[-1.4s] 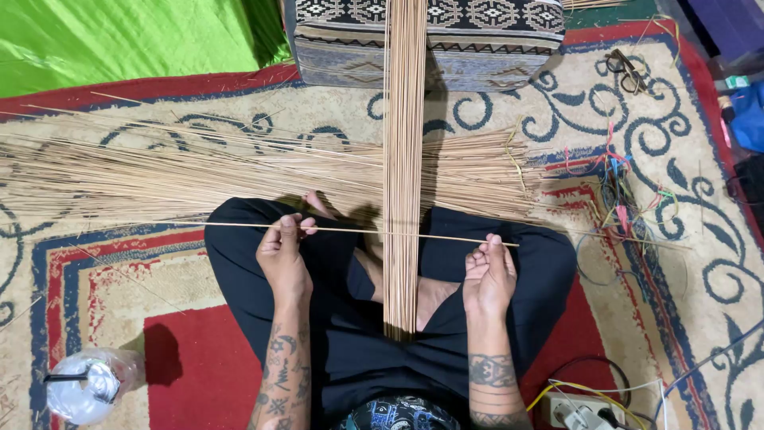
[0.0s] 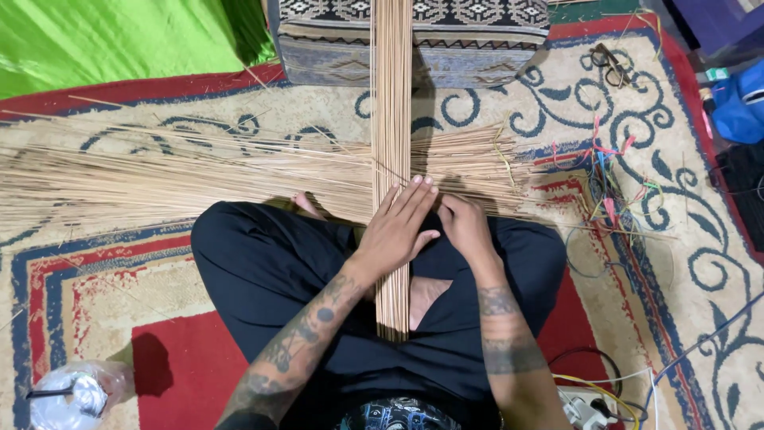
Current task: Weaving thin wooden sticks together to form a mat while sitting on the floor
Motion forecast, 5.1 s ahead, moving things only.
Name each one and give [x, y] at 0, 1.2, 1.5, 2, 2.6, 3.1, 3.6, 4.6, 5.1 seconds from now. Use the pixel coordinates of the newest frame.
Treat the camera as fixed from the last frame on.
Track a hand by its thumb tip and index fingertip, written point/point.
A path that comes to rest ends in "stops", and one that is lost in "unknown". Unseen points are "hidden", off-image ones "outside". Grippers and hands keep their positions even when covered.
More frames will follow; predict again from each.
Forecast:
thin wooden stick: [340, 146] [264, 233] [323, 220] [327, 219] [323, 220] [325, 214] [427, 202] [326, 209] [336, 279]
left hand: [439, 232]/[436, 190] [427, 233]/[424, 193] [428, 236]/[425, 195] [428, 237]/[427, 196] [425, 234]/[424, 195] [422, 236]/[423, 196] [421, 237]/[422, 199] [190, 242]/[191, 235] [135, 216]/[136, 205]
right hand: [441, 206]/[438, 210] [462, 175]/[449, 174] [500, 183]/[483, 179] [458, 181]/[451, 179] [472, 184]/[470, 182] [496, 190]/[490, 184] [468, 188]/[460, 189] [525, 251]/[570, 250] [423, 311]/[405, 313]

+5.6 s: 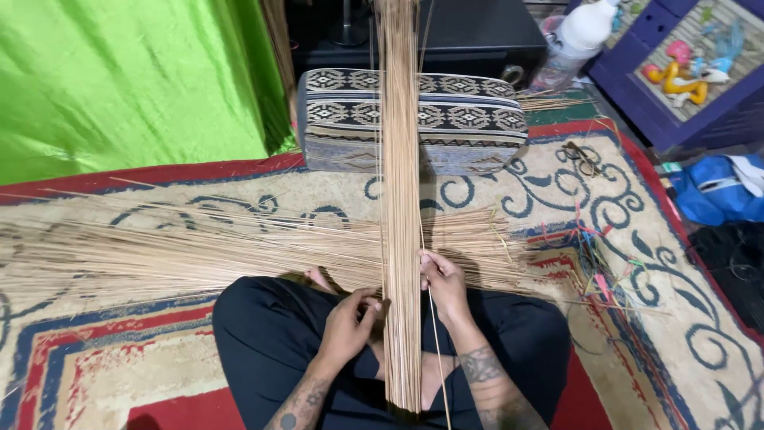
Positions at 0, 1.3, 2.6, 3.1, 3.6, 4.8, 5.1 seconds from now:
thin wooden stick: hidden hidden [455, 151] [439, 147] [339, 173] [562, 249] [553, 303]
left hand: [376, 306]/[376, 291] [350, 256]/[355, 246] [376, 269]/[376, 260] [370, 268]/[374, 262] [346, 260]/[347, 245] [351, 241]/[364, 224] [380, 273]/[388, 252]
right hand: [423, 258]/[419, 251] [433, 273]/[432, 273] [447, 274]/[446, 266] [446, 276]/[444, 269] [437, 287]/[434, 281] [500, 252]/[507, 243] [438, 280]/[445, 273]

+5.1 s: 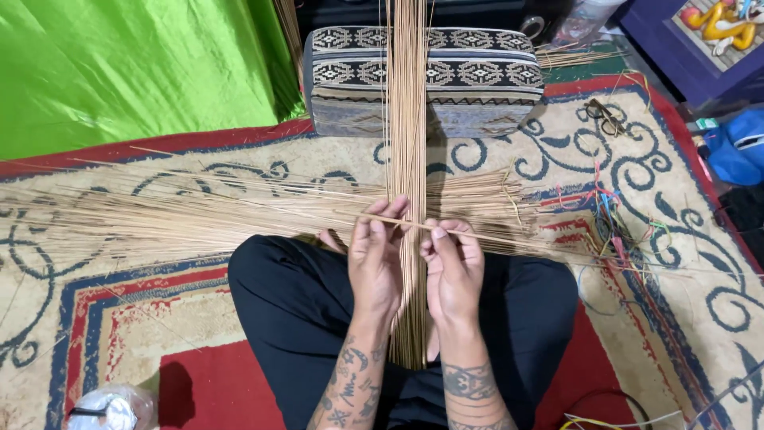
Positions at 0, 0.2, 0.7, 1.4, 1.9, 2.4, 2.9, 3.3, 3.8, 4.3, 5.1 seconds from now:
thin wooden stick: [549, 247] [530, 237] [511, 233] [517, 244] [494, 248] [448, 230] [428, 235] [428, 235] [403, 232] [384, 243] [372, 232]
left hand: [377, 221]/[385, 201] [359, 226]/[361, 217] [312, 220]/[313, 208] [319, 222]/[320, 211] [405, 238]/[400, 226] [359, 223]/[356, 215] [381, 230]/[381, 217] [381, 234]/[378, 223] [332, 228]/[333, 225] [406, 240]/[403, 229] [319, 225]/[317, 213]
right hand: [436, 230]/[443, 223] [434, 231]/[438, 224] [469, 224]/[459, 214] [458, 234]/[441, 225] [448, 237]/[436, 228] [445, 230]/[441, 215] [432, 235]/[433, 222] [431, 238]/[433, 225] [456, 230]/[458, 223] [451, 230]/[451, 232] [468, 234]/[463, 231]

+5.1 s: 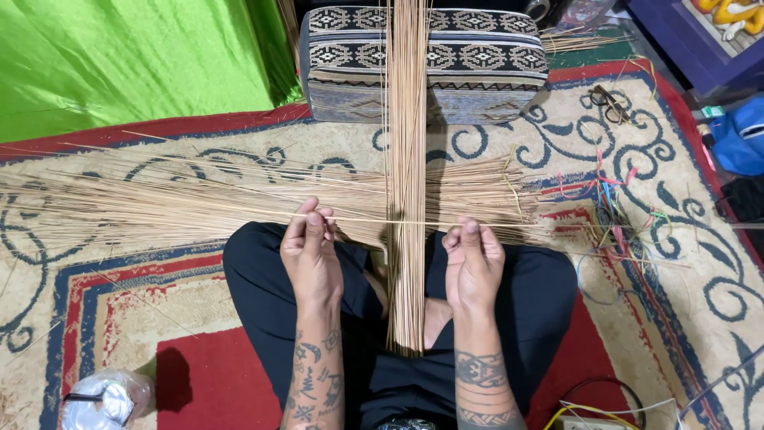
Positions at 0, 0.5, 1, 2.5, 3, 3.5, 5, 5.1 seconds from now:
thin wooden stick: [370, 221] [348, 217] [324, 224] [298, 223] [290, 223] [298, 225] [552, 253] [537, 227]
left hand: [316, 213]/[314, 200] [298, 216]/[287, 200] [350, 221]/[348, 211] [337, 217]/[340, 210] [312, 216]/[316, 210] [299, 216]/[302, 210] [268, 275]/[266, 261] [344, 289]/[345, 274]
right hand: [469, 223]/[463, 220] [486, 220]/[489, 208] [492, 219]/[488, 217] [466, 227]/[468, 225] [516, 217]/[516, 221] [553, 225]/[547, 223] [598, 239]/[592, 240] [557, 218]/[543, 219]

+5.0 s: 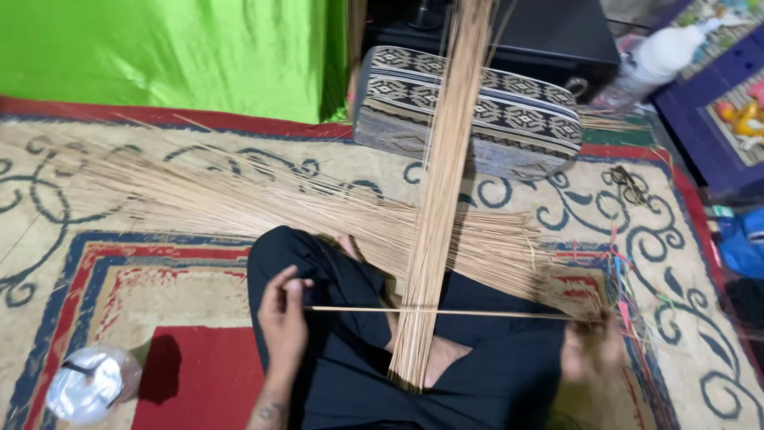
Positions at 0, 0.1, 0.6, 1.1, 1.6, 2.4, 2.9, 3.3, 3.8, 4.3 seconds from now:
thin wooden stick: [573, 318] [565, 290] [445, 230] [441, 226] [353, 182] [280, 230] [291, 191] [306, 147] [298, 149] [292, 153]
left hand: [294, 283]/[294, 269] [367, 312]/[369, 297] [426, 368]/[425, 338] [424, 359]/[421, 337] [407, 283]/[401, 267] [436, 301]/[423, 286] [429, 263]/[415, 257] [422, 276]/[416, 275] [408, 276]/[407, 278] [415, 290]/[408, 282]
right hand: [611, 312]/[606, 312] [580, 284]/[566, 282] [440, 251]/[449, 234] [428, 269]/[428, 259] [418, 312]/[412, 298] [446, 289]/[444, 286] [449, 249]/[449, 250] [446, 248]/[446, 250] [471, 254]/[470, 257] [469, 257]/[469, 261]

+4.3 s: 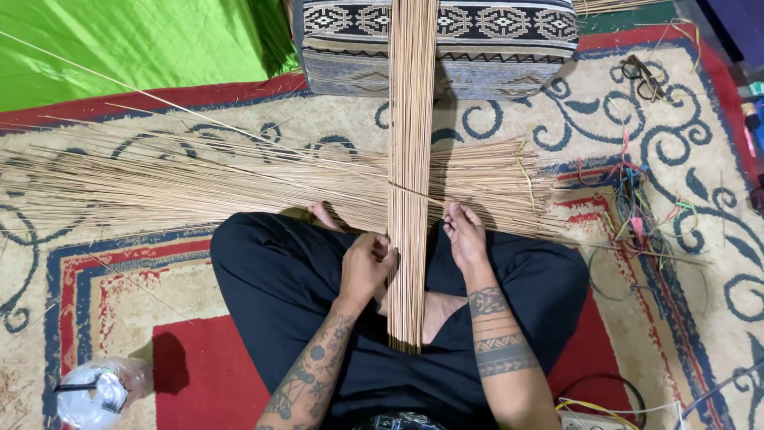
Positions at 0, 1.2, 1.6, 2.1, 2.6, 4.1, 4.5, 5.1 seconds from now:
thin wooden stick: [227, 125] [234, 147] [239, 165] hidden hidden [345, 220] [349, 222] [343, 217]
left hand: [393, 252]/[385, 244] [411, 266]/[395, 264] [439, 251]/[436, 207] [444, 254]/[430, 206] [447, 252]/[429, 203] [415, 204]/[399, 181] [413, 208]/[402, 184] [417, 206]/[396, 181]
right hand: [451, 204]/[451, 208] [441, 206]/[442, 212] [435, 208]/[436, 211] [434, 207]/[431, 210] [434, 202]/[430, 209] [427, 204]/[425, 210] [424, 204]/[423, 211] [430, 202]/[427, 210]

